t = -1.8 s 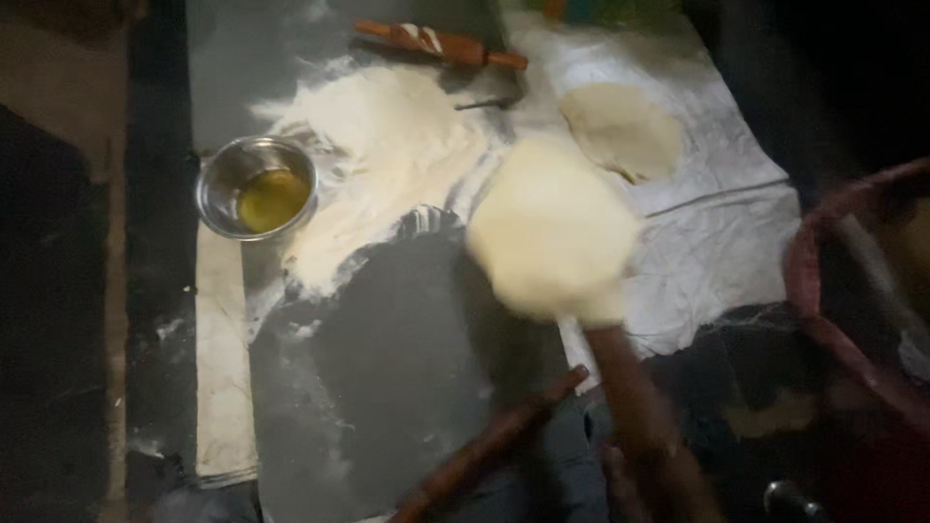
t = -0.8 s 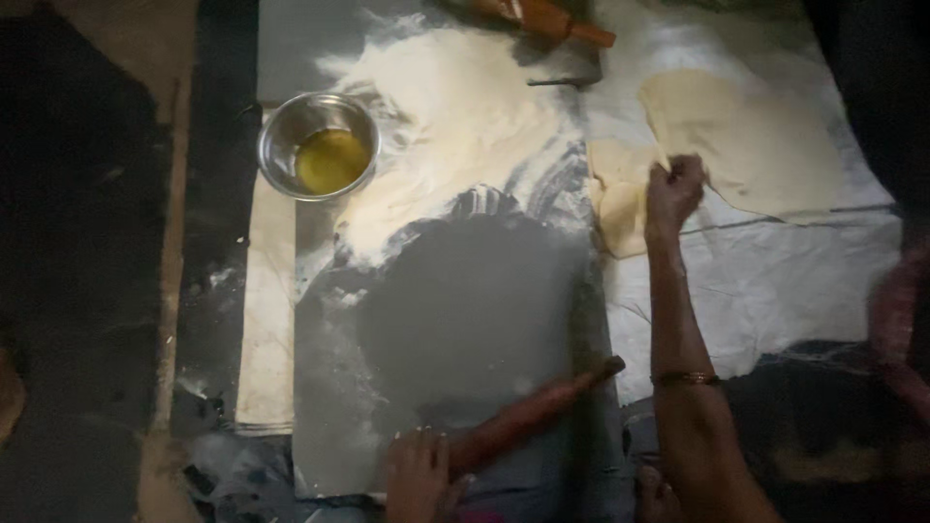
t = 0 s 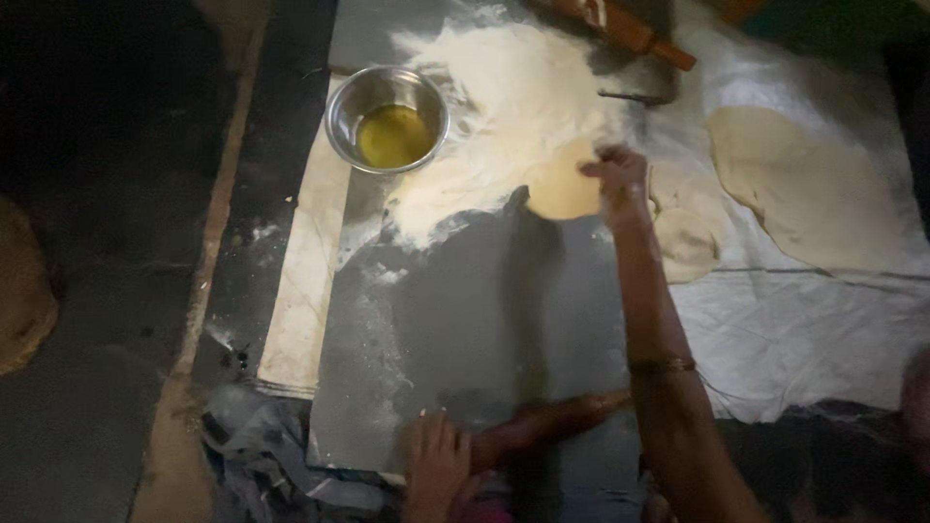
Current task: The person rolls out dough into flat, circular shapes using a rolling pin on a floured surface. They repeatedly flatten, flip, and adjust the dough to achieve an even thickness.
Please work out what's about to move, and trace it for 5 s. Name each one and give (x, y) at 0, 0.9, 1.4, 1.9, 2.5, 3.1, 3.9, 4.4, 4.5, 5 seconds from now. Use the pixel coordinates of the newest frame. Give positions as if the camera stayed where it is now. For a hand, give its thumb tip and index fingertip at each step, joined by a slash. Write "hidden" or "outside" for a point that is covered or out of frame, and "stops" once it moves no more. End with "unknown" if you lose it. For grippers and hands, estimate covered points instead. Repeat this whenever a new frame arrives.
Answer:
reddish-brown wooden rolling pin: (532, 429) (479, 246) (473, 243) (508, 366) (536, 418) (464, 285) (492, 277) (466, 241) (474, 272) (528, 406)
pale flattened dough piece: (567, 180) (502, 278) (502, 278) (510, 283) (557, 234) (478, 279) (478, 279) (478, 279) (478, 279) (486, 281)
left hand: (473, 461)/(460, 429) (424, 228)/(399, 195) (413, 219)/(365, 191) (449, 410)/(447, 387) (476, 469)/(458, 426) (409, 284)/(373, 244) (430, 254)/(398, 215) (406, 209)/(361, 172) (419, 264)/(376, 219) (465, 456)/(459, 415)
right hand: (578, 169)/(589, 158) (551, 205)/(552, 174) (551, 190)/(547, 160) (556, 290)/(570, 263) (545, 243)/(551, 216) (541, 237)/(535, 203) (574, 236)/(574, 209) (551, 179)/(546, 146) (554, 224)/(551, 195) (502, 303)/(489, 274)

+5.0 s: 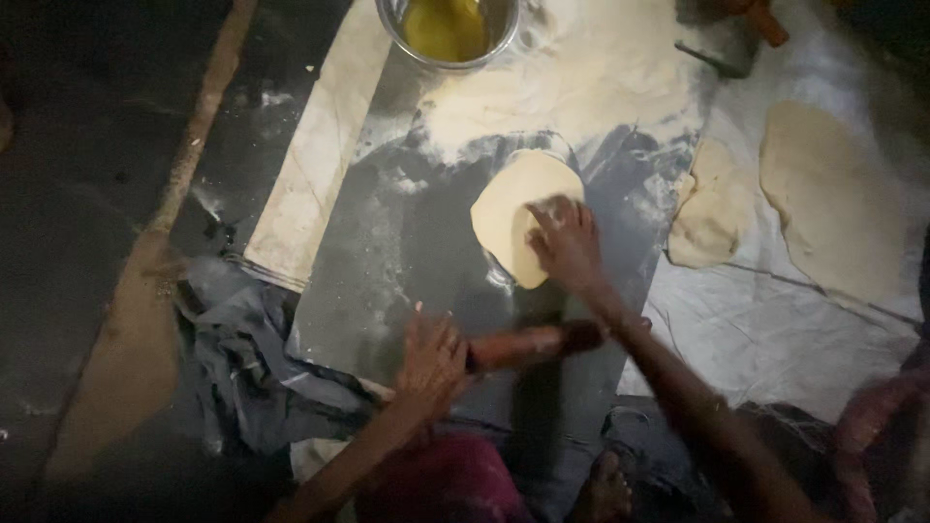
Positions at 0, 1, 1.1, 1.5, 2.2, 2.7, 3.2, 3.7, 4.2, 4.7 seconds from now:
reddish-brown wooden rolling pin: (526, 346) (496, 238) (487, 200) (514, 281) (525, 322) (532, 376) (526, 367) (492, 204) (522, 231) (527, 301)
pale flattened dough piece: (526, 215) (514, 235) (514, 235) (514, 235) (514, 235) (568, 263) (536, 246) (526, 253) stops
left hand: (454, 378)/(455, 339) (422, 228)/(399, 189) (407, 175)/(380, 138) (463, 294)/(444, 235) (465, 362)/(453, 317) (467, 406)/(457, 364) (465, 396)/(454, 353) (421, 159)/(394, 111) (461, 195)/(445, 148) (462, 326)/(443, 277)
right hand: (536, 241)/(530, 208) (574, 199)/(575, 161) (566, 147)/(562, 112) (603, 239)/(610, 211) (597, 269)/(619, 242) (607, 299)/(611, 269) (537, 303)/(539, 276) (571, 157)/(584, 125) (619, 198)/(634, 173) (605, 251)/(620, 226)

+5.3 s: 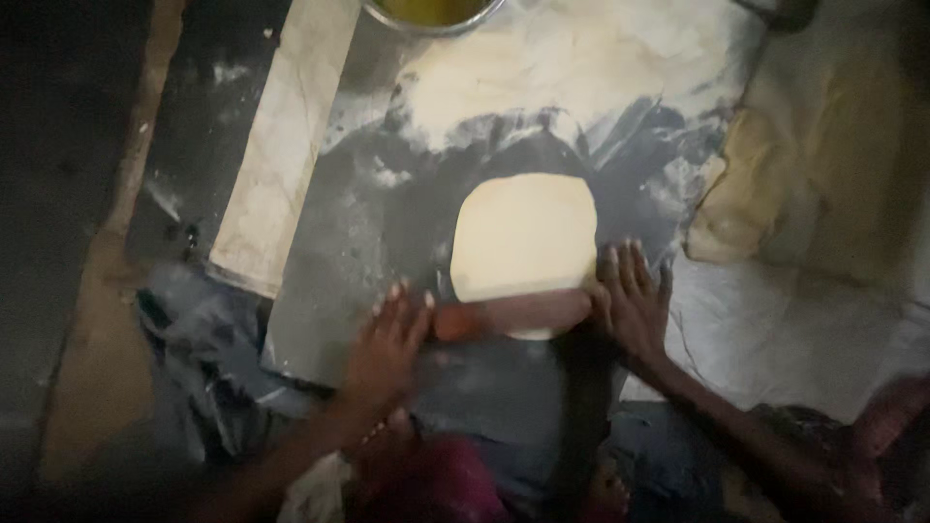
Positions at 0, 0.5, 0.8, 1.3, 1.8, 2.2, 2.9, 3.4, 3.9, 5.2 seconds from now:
reddish-brown wooden rolling pin: (511, 314) (520, 274) (524, 359) (535, 410) (521, 390) (452, 213) (462, 153) (495, 230) (508, 317) (458, 227)
pale flattened dough piece: (525, 251) (525, 251) (533, 243) (599, 279) (524, 240) (515, 234) stops
left hand: (448, 334)/(428, 274) (458, 284)/(429, 217) (444, 388)/(445, 355) (447, 416)/(456, 380) (444, 400)/(441, 365) (370, 170)/(332, 117) (363, 94)/(317, 40) (418, 206)/(401, 146) (432, 324)/(436, 274) (383, 214)/(344, 159)
right hand: (591, 276)/(611, 232) (604, 247)/(620, 209) (592, 282)/(615, 265) (655, 308)/(660, 262) (563, 329)/(542, 296) (553, 137)/(560, 89) (563, 65)/(602, 21) (594, 194)/(632, 157) (595, 303)/(613, 262) (545, 175)/(569, 132)

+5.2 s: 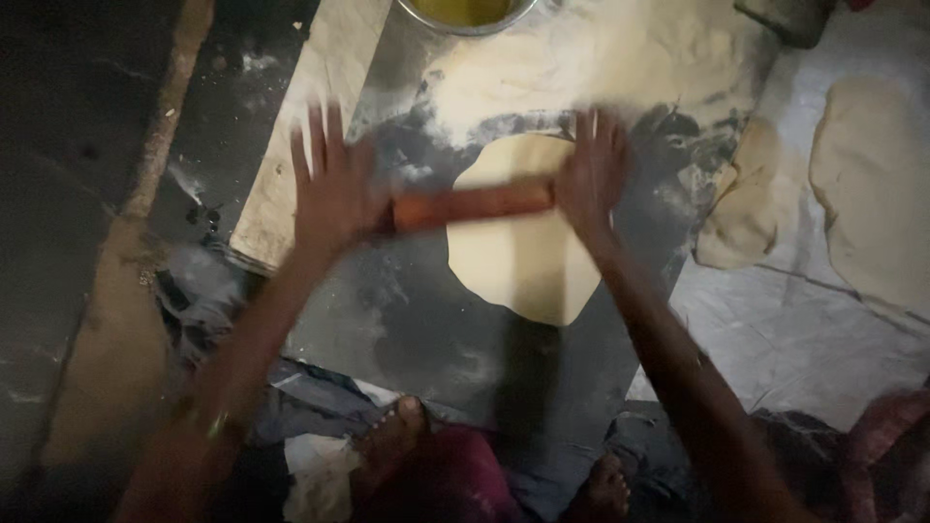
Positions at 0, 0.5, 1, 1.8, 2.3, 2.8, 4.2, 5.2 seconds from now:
reddish-brown wooden rolling pin: (474, 205) (510, 208) (514, 262) (520, 365) (520, 365) (516, 352) (522, 142) (528, 322)
pale flattened dough piece: (526, 230) (526, 230) (526, 230) (499, 195) (687, 247) (522, 228) stops
left hand: (402, 194)/(367, 141) (430, 192)/(396, 129) (447, 288)/(421, 231) (546, 244)/(535, 191) (521, 367)/(528, 325) (435, 373)/(457, 325) (450, 69)/outside (456, 332)/(466, 263)
right hand: (557, 165)/(582, 124) (612, 176)/(639, 141) (604, 254)/(629, 227) (521, 237)/(524, 209) (611, 226)/(623, 179) (507, 272)/(513, 224) (624, 75)/(664, 37) (611, 323)/(635, 284)

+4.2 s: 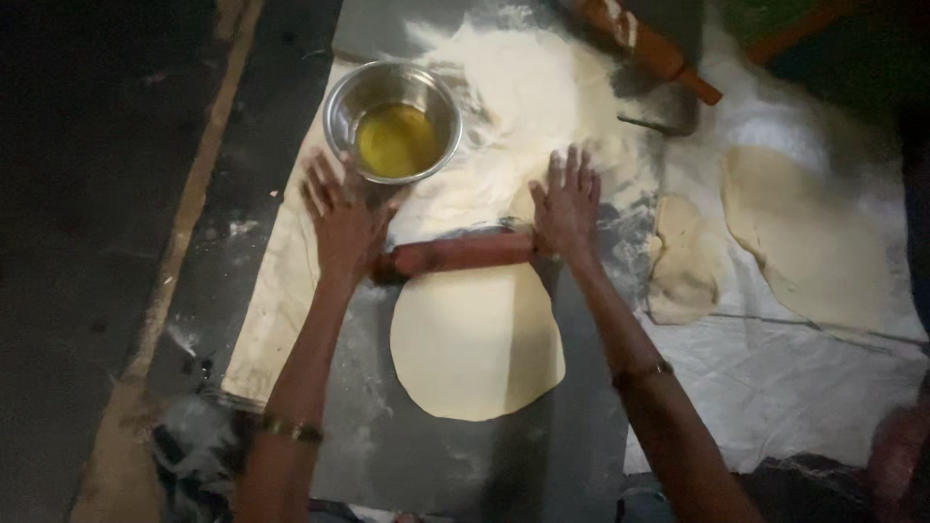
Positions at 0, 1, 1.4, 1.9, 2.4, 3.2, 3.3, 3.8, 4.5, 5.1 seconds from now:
reddish-brown wooden rolling pin: (462, 253) (501, 411) (510, 309) (449, 377) (457, 420) (469, 338) (470, 315) (482, 375) (519, 405) (411, 311)
left hand: (394, 208)/(345, 166) (431, 434)/(432, 364) (459, 302)/(435, 250) (385, 424)/(362, 389) (374, 456)/(365, 423) (410, 365)/(393, 318) (421, 327)/(403, 272) (410, 375)/(398, 320) (442, 441)/(439, 411) (354, 312)/(321, 260)
right hand: (534, 191)/(558, 161) (582, 402)/(595, 359) (582, 283)/(598, 256) (504, 330)/(500, 288) (520, 415)/(522, 362) (549, 296)/(558, 258) (566, 276)/(569, 243) (574, 339)/(584, 311) (601, 368)/(610, 348) (505, 274)/(504, 237)

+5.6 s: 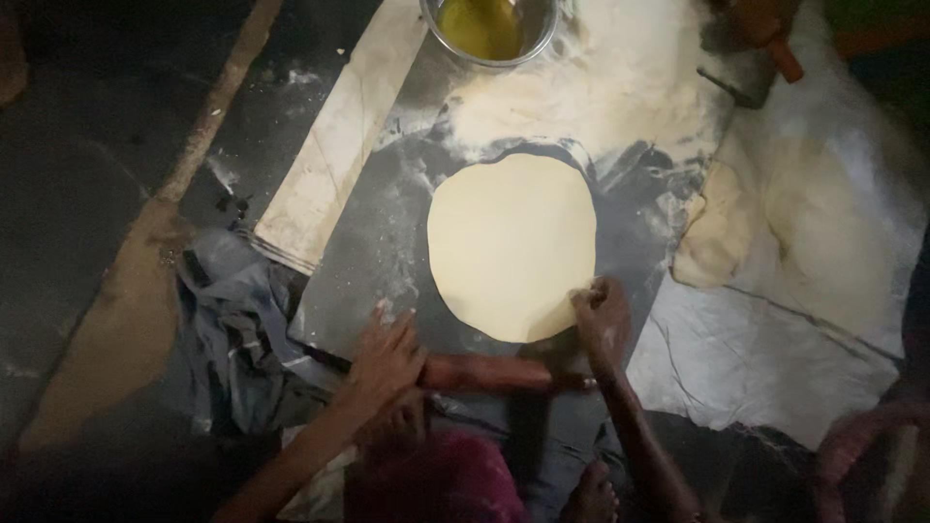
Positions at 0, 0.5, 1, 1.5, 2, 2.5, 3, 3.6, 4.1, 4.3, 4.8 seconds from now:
reddish-brown wooden rolling pin: (487, 375) (497, 380) (497, 380) (497, 380) (454, 219) (463, 222) (488, 357) (541, 234) (574, 206) (576, 287) (492, 257)
pale flattened dough piece: (511, 247) (474, 209) (679, 285) (521, 248) stops
left hand: (420, 390)/(418, 348) (560, 241)/(547, 179) (518, 429)/(509, 346) (425, 396)/(434, 353) (400, 195)/(370, 142) (397, 197)/(365, 146) (407, 356)/(405, 333) (491, 215)/(455, 166) (528, 180)/(510, 122) (527, 305)/(506, 245) (422, 263)/(389, 223)
right hand: (576, 298)/(590, 295) (588, 203)/(587, 178) (552, 250)/(568, 227) (512, 275)/(540, 239) (545, 170)/(542, 128) (559, 173)/(571, 134) (576, 319)/(590, 295) (631, 215)/(648, 185) (666, 174)/(690, 143) (650, 270)/(674, 245) (575, 204)/(574, 171)

